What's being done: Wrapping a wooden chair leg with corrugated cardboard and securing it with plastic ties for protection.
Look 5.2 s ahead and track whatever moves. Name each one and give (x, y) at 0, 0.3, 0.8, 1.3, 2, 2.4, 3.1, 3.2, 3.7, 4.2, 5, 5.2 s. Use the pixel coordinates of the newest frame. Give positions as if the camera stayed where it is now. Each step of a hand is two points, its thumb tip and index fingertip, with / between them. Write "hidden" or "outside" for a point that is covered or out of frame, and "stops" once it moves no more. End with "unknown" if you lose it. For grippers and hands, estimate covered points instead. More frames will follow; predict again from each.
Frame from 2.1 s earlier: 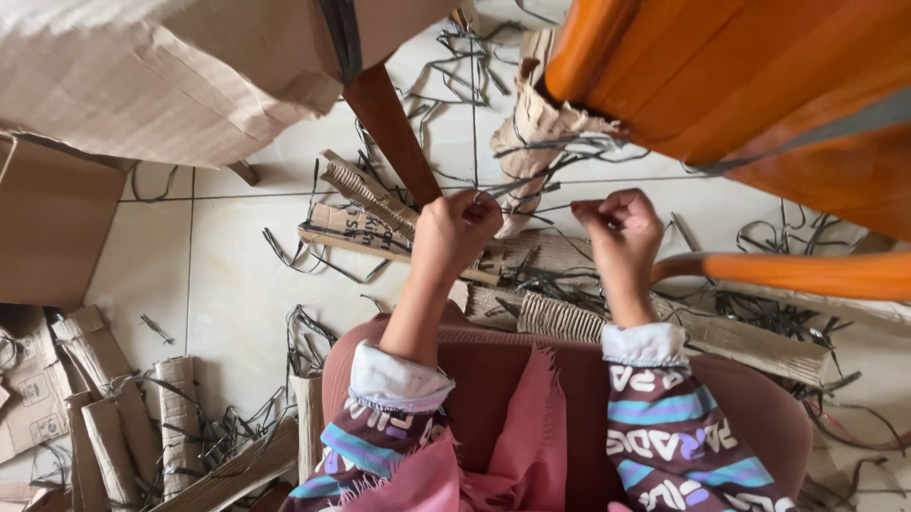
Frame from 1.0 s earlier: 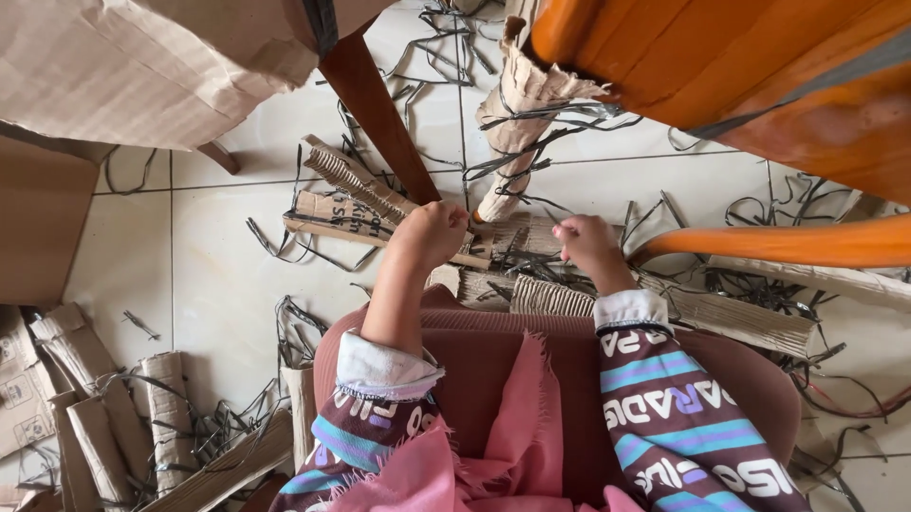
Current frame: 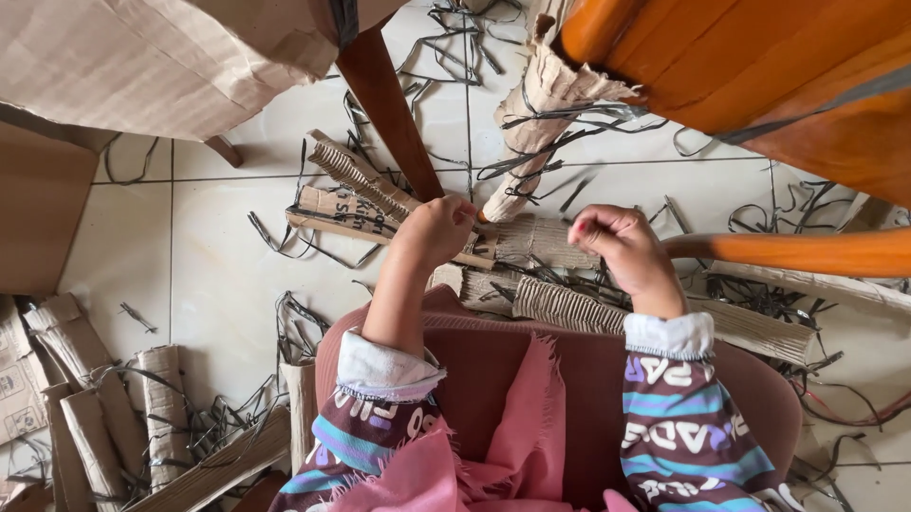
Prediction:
black plastic tie: hidden (529, 244) (520, 199) (513, 184) (514, 184) (515, 198) (513, 216) (517, 213) (512, 194) (512, 217) (518, 228) (510, 224)
left hand: (468, 221)/(474, 219) (469, 224)/(472, 223) (475, 213)/(480, 208) (497, 181)/(500, 175) (503, 179)/(501, 169) (498, 202)/(502, 173) (506, 233)/(498, 217) (506, 228)/(502, 217) (489, 197)/(492, 186) (504, 227)/(498, 221) (517, 225)/(509, 224) (513, 226)/(509, 228)
right hand: (568, 223)/(565, 235) (543, 253)/(540, 261) (550, 202)/(548, 208) (529, 198)/(520, 185) (531, 186)/(523, 184) (531, 183)/(521, 188) (530, 208)/(522, 203) (531, 211)/(523, 204) (540, 189)/(531, 189) (529, 212)/(524, 214) (523, 229)/(526, 233) (514, 225)/(517, 225)

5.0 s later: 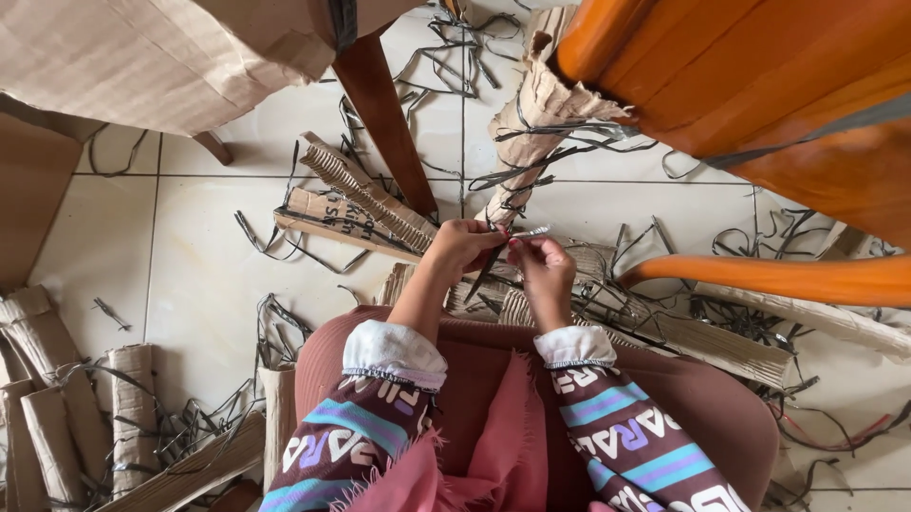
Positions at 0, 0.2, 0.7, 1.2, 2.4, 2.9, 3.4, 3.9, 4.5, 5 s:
black plastic tie: (507, 239) (498, 235) (505, 228) (510, 232) (505, 219) (510, 223) (511, 228) (511, 228) (501, 223) (498, 222)
left hand: (506, 236)/(497, 235) (501, 237)/(498, 239) (507, 244)/(510, 243) (488, 238)/(499, 253) (499, 221)/(499, 231) (505, 225)/(501, 221) (515, 223)/(508, 225) (510, 228)/(506, 229) (501, 229)/(503, 228) (497, 232)/(498, 228)
right hand: (511, 240)/(514, 244) (503, 236)/(505, 236) (509, 229)/(511, 221) (537, 229)/(536, 229) (509, 221)/(524, 225) (526, 229)/(528, 235) (502, 238)/(507, 248) (522, 227)/(522, 236) (503, 226)/(505, 222) (502, 225)/(507, 223)

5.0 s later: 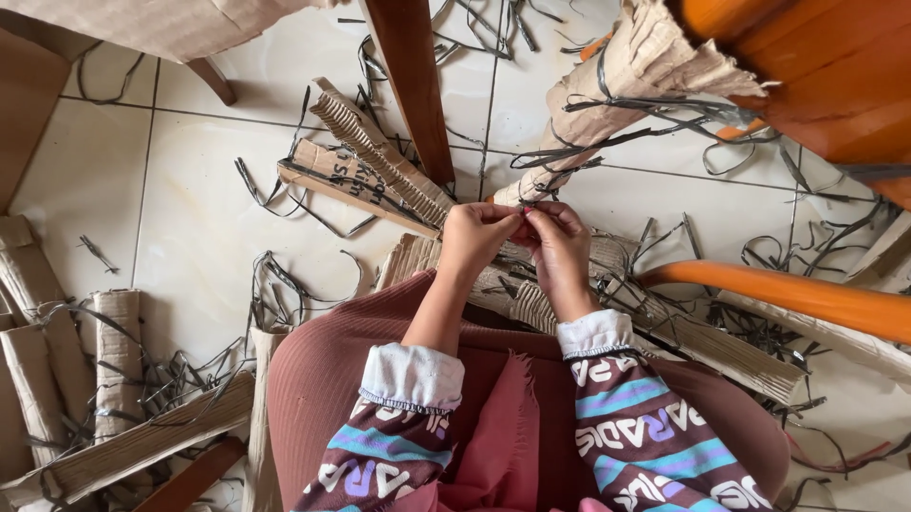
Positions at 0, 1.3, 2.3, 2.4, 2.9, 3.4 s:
short corrugated cardboard piece: (535, 306) (535, 306) (535, 306) (535, 306) (554, 314) (553, 289)
left hand: (520, 215)/(521, 211) (508, 191)/(509, 190) (496, 292)/(516, 306) (498, 288)/(512, 297) (512, 360)/(508, 357) (534, 343)/(501, 320)
right hand: (526, 207)/(532, 206) (569, 214)/(560, 227) (540, 269)/(538, 274) (562, 257)/(559, 254) (546, 307)/(553, 280) (535, 260)/(532, 252)

